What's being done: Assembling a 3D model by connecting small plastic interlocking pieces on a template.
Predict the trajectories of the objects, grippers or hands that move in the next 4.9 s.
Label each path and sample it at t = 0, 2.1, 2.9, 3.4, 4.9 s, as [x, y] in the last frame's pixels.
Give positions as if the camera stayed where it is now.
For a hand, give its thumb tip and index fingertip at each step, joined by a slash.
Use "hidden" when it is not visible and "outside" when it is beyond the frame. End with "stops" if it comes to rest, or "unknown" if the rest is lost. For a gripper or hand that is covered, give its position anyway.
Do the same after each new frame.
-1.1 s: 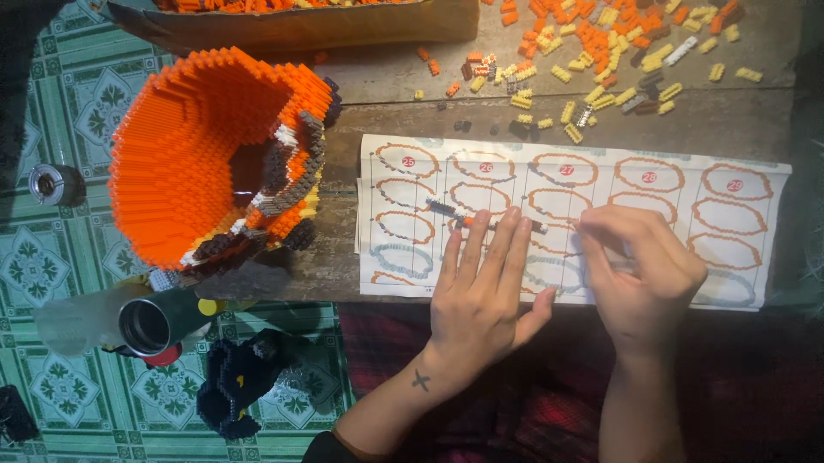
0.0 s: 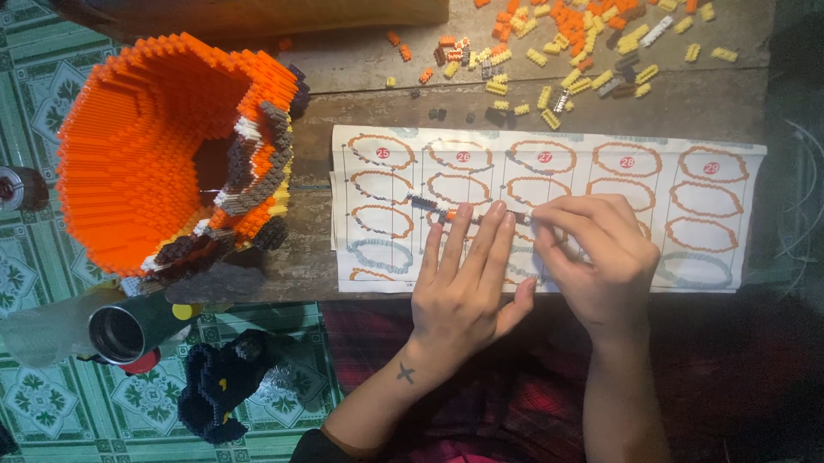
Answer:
strip of black, white and orange interlocking bricks: [469, 215] [486, 238] [480, 275] [459, 264] [460, 260]
left hand: [533, 276]/[511, 216] [474, 420]/[478, 443] [427, 277]/[426, 260] [435, 242]/[429, 215] [439, 225]/[431, 211]
right hand: [549, 215]/[540, 216] [528, 240]/[540, 242] [554, 268]/[551, 243] [586, 244]/[555, 234] [605, 159]/[600, 158]

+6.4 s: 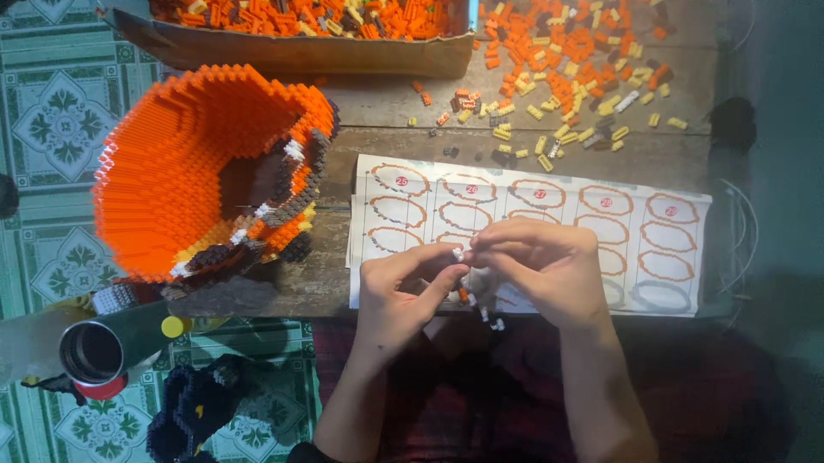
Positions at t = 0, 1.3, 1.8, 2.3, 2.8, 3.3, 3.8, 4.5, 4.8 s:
strip of black, white and orange interlocking bricks: [470, 296] [463, 304] [470, 298] [474, 286] [498, 261] [456, 237] [453, 235] [455, 244] [461, 235]
left hand: [465, 269]/[463, 251] [472, 274]/[472, 259] [466, 273]/[460, 266] [458, 259]/[446, 265] [463, 260]/[457, 260] [457, 260]/[453, 271] [461, 252]/[456, 255] [461, 258]/[464, 256] [459, 246]/[458, 208]
right hand: [480, 262]/[476, 243] [481, 271]/[473, 254] [478, 282]/[474, 256] [490, 290]/[483, 288] [516, 268]/[517, 265] [470, 251]/[473, 244] [472, 251]/[474, 243] [487, 258]/[483, 255] [484, 259]/[484, 248]

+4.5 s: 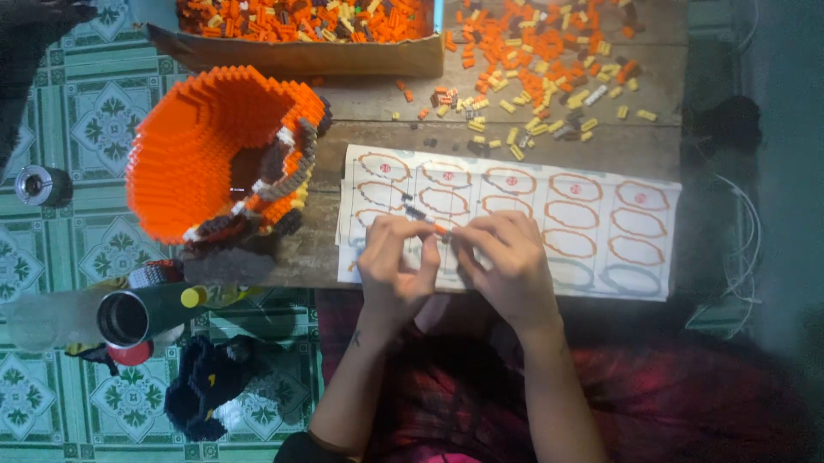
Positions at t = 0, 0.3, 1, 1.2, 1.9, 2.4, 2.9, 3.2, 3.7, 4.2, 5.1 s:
left hand: [432, 235]/[434, 233] [432, 225]/[428, 189] [440, 230]/[435, 195] [444, 237]/[440, 196] [315, 12]/[329, 6] outside outside outside outside outside [405, 243]/[413, 236]
right hand: [461, 239]/[455, 234] [459, 240]/[457, 228] [452, 240]/[473, 183] [452, 241]/[469, 192] [450, 228]/[464, 178] [451, 228]/[465, 176] [452, 228]/[466, 177] [451, 229]/[464, 178] [452, 230]/[465, 180] [453, 228]/[465, 179] [462, 222]/[451, 204]

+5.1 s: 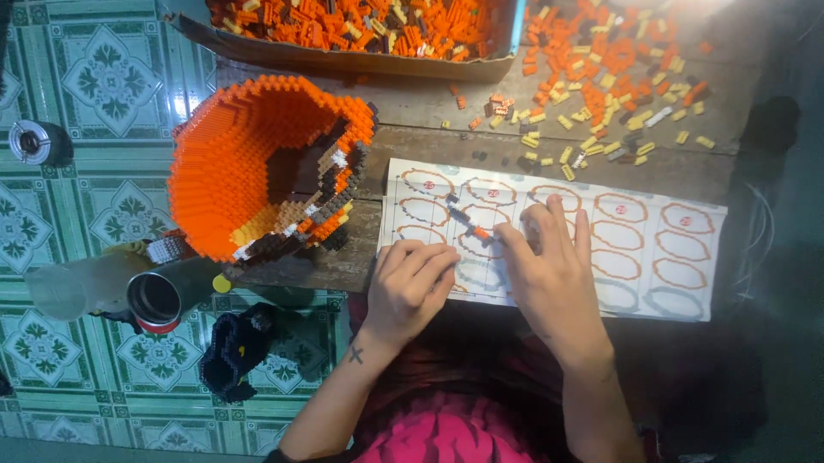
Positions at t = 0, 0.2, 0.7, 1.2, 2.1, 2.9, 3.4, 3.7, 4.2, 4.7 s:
strip of black, white and orange interlocking bricks: [478, 230] [478, 230] [448, 219] [549, 244] [542, 233] [541, 240] stops
left hand: [449, 262]/[458, 258] [448, 259]/[457, 256] [437, 249]/[447, 243] [450, 224]/[451, 224] [445, 224]/[448, 219] [395, 127]/[386, 162] outside outside outside outside
right hand: [507, 245]/[499, 230] [514, 266]/[500, 232] [445, 218]/[445, 198] [470, 226]/[460, 223] [457, 223]/[447, 221] [453, 245]/[451, 232] stops

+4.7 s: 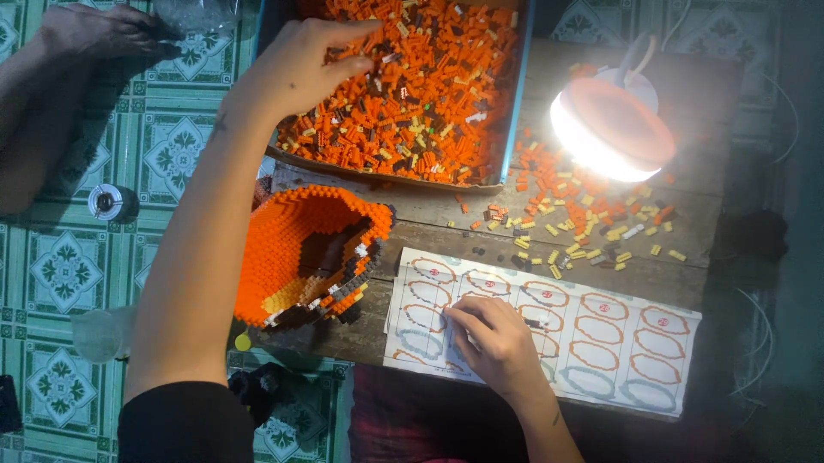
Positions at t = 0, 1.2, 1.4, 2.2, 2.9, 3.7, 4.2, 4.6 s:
strip of black, white and orange interlocking bricks: [533, 324] [538, 325] [534, 323] [537, 336] [533, 328] [469, 318] [458, 321] [456, 327]
left hand: [365, 61]/[376, 33] [371, 304]/[373, 299] [421, 372]/[422, 363] [451, 319]/[448, 316] [447, 312]/[445, 312] [445, 313]/[447, 308] [452, 322]/[451, 317] [447, 328]/[449, 323]
right hand: [457, 319]/[448, 311] [458, 320]/[456, 317] [457, 322]/[456, 324] [466, 315]/[459, 318] [463, 311]/[461, 316] [498, 315]/[477, 306] [467, 325]/[463, 316] [473, 332]/[465, 327]

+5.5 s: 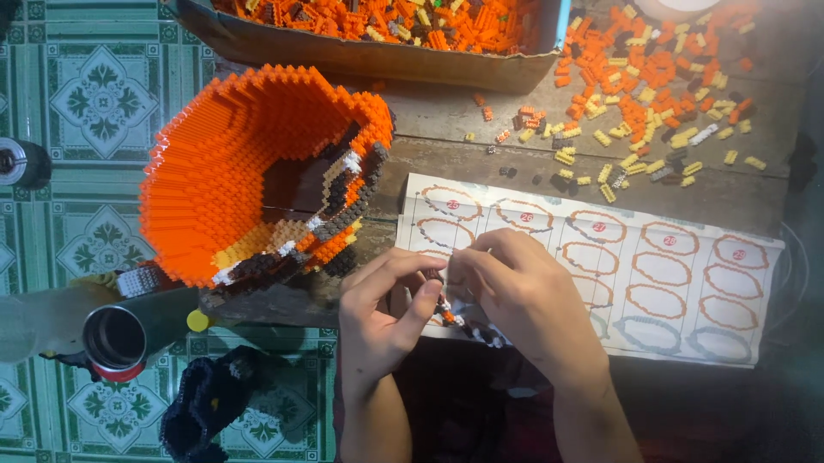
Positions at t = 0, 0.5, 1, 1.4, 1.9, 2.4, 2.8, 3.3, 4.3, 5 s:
strip of black, white and orange interlocking bricks: [453, 316] [489, 333] [506, 315] [501, 329] [500, 332] [503, 334] [504, 344] [509, 356] [509, 361] [548, 272]
left hand: [435, 279]/[443, 269] [492, 281]/[483, 263] [520, 263]/[516, 256] [517, 261]/[515, 255] [518, 262]/[515, 255] [517, 265]/[517, 255] [516, 270]/[517, 260] [516, 274]/[529, 254] [521, 275]/[530, 254] [532, 282]/[542, 270]
right hand: [468, 266]/[462, 275] [551, 272]/[552, 270] [560, 254]/[554, 259] [534, 244]/[533, 243] [533, 245]/[531, 247] [533, 247]/[530, 252] [531, 254]/[526, 258] [683, 56]/[667, 50] [614, 209]/[604, 199] [582, 288]/[573, 273]

